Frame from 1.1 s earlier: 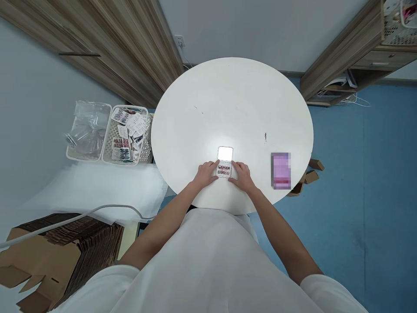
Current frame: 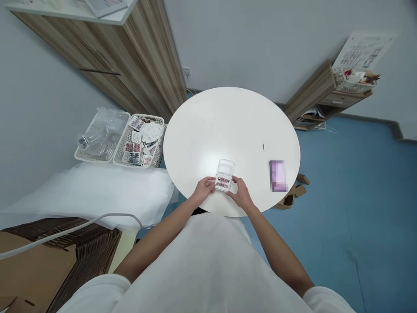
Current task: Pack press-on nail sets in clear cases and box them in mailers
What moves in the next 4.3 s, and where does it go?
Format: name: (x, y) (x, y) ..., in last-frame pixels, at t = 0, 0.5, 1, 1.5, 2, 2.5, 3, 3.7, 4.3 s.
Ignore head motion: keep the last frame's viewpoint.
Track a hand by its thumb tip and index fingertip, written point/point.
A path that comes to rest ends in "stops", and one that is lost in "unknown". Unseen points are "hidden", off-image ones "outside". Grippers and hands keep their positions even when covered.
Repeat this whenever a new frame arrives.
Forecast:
clear plastic case with press-on nails: (223, 180) (212, 191) (210, 194) (216, 194) (222, 188) (217, 187) (194, 171) (176, 147) (175, 147)
left hand: (216, 184)/(216, 181) (201, 197)/(204, 190) (200, 197)/(202, 191) (206, 198)/(207, 192) (215, 195)/(214, 188) (211, 193)/(208, 186) (187, 176)/(186, 168) (172, 156)/(170, 146) (173, 155)/(168, 145)
right hand: (227, 193)/(231, 177) (226, 183)/(225, 178) (220, 196)/(220, 190) (224, 199)/(228, 189) (228, 195)/(230, 190) (225, 202)/(226, 183) (199, 178)/(197, 169) (179, 155)/(179, 147) (178, 155)/(179, 146)

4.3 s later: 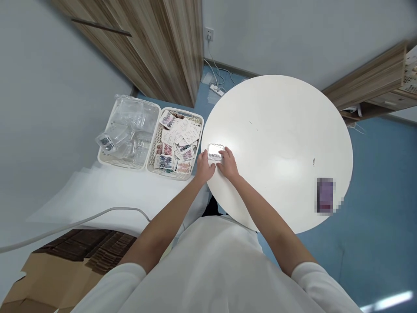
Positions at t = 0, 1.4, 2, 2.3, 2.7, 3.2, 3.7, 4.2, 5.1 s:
white foam wrapping sheet: (127, 202) (127, 202) (149, 214) (146, 216) (143, 223) (133, 241) (160, 223) (233, 206) (279, 185)
left hand: (214, 164)/(207, 150) (181, 232)/(174, 223) (176, 231)/(167, 217) (177, 234)/(173, 220) (169, 231)/(164, 219) (147, 237)/(145, 224) (180, 228)/(172, 214) (217, 199)/(206, 187) (260, 186)/(254, 174)
right hand: (218, 164)/(219, 153) (198, 214)/(193, 206) (172, 202)/(173, 187) (174, 197)/(174, 193) (166, 205)/(168, 206) (136, 229)/(145, 218) (177, 218)/(180, 207) (260, 215)/(258, 199) (298, 201)/(299, 191)

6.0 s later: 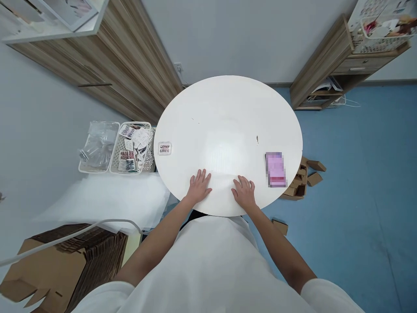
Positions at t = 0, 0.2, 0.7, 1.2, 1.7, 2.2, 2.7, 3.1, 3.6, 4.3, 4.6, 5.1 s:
clear plastic case with press-on nails: (165, 148) (165, 148) (165, 148) (167, 150) (210, 169) (221, 182) (220, 186) (220, 186) (220, 186) (220, 186) (219, 188) (214, 204)
white foam wrapping sheet: (223, 163) (224, 161) (224, 162) (224, 162) (224, 162) (224, 162) (223, 171) (221, 176) (221, 178) (222, 175) (221, 174) (218, 186)
left hand: (210, 188)/(210, 175) (207, 187)/(207, 173) (161, 157)/(153, 149) (160, 156)/(162, 150) (199, 174)/(203, 168) (215, 189)/(216, 180) (211, 208)/(211, 197) (206, 203)/(207, 201) (200, 196)/(204, 197) (204, 190)/(214, 185) (207, 194)/(215, 191) (209, 213)/(212, 205)
right hand: (234, 188)/(233, 181) (233, 188)/(232, 180) (176, 163)/(178, 154) (170, 160)/(168, 150) (218, 173)/(218, 166) (230, 189)/(227, 180) (227, 199)/(227, 199) (225, 206)/(226, 203) (233, 201)/(232, 203) (233, 191)/(231, 191) (221, 202)/(222, 196) (217, 213)/(217, 206)

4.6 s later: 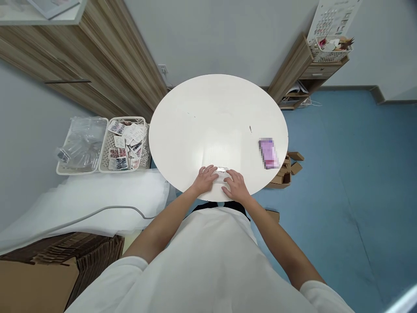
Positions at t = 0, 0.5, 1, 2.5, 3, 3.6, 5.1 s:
clear plastic case with press-on nails: (222, 174) (219, 190) hidden hidden hidden hidden hidden
white foam wrapping sheet: (222, 163) (220, 173) (219, 163) (217, 172) (217, 170) (221, 170) (221, 161)
left hand: (210, 182)/(218, 178) (215, 198)/(217, 191) (216, 178)/(216, 175) (212, 187)/(213, 184) (198, 171)/(199, 167) (215, 184)/(220, 175) (231, 182)/(234, 169)
right hand: (226, 186)/(226, 181) (222, 199)/(221, 192) (225, 177)/(225, 177) (223, 188)/(222, 183) (233, 173)/(234, 167) (234, 178)/(244, 172) (236, 166)/(231, 157)

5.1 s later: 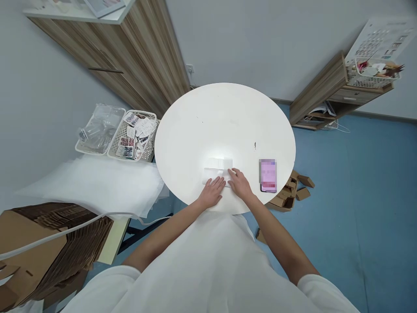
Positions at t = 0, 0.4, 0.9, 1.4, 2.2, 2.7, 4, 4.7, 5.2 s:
white foam wrapping sheet: (218, 171) (216, 172) (221, 172) (224, 169) (224, 172) (223, 184) (222, 175) (180, 154) (168, 144)
left hand: (221, 196)/(227, 183) (211, 183)/(198, 180) (215, 177)/(214, 177) (225, 190)/(228, 181) (223, 189)/(226, 173) (221, 195)/(225, 187) (215, 178)/(215, 174) (175, 161)/(173, 153) (165, 154)/(160, 144)
right hand: (230, 181)/(228, 171) (226, 184)/(223, 173) (225, 185)/(224, 173) (226, 177)/(225, 172) (224, 190)/(223, 176) (225, 196)/(222, 189) (229, 181)/(230, 176) (183, 163)/(187, 154) (169, 154)/(176, 144)

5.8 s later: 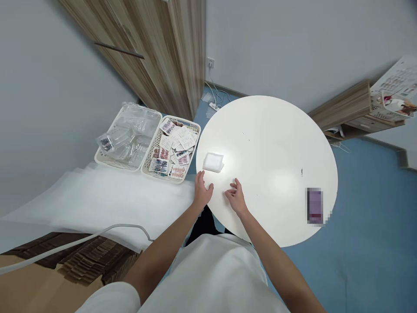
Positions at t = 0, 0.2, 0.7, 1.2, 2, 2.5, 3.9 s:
flat brown cardboard mailer: (39, 291) (39, 291) (39, 291) (39, 291) (55, 287) (24, 306) (10, 303)
left hand: (211, 185)/(205, 171) (213, 188)/(210, 180) (213, 227)/(209, 218) (150, 300)/(146, 286) outside/(86, 311) outside outside
right hand: (227, 192)/(235, 180) (234, 201)/(238, 190) (236, 218)/(233, 210) (189, 262)/(186, 249) (97, 279)/(90, 275) outside/(46, 294) outside

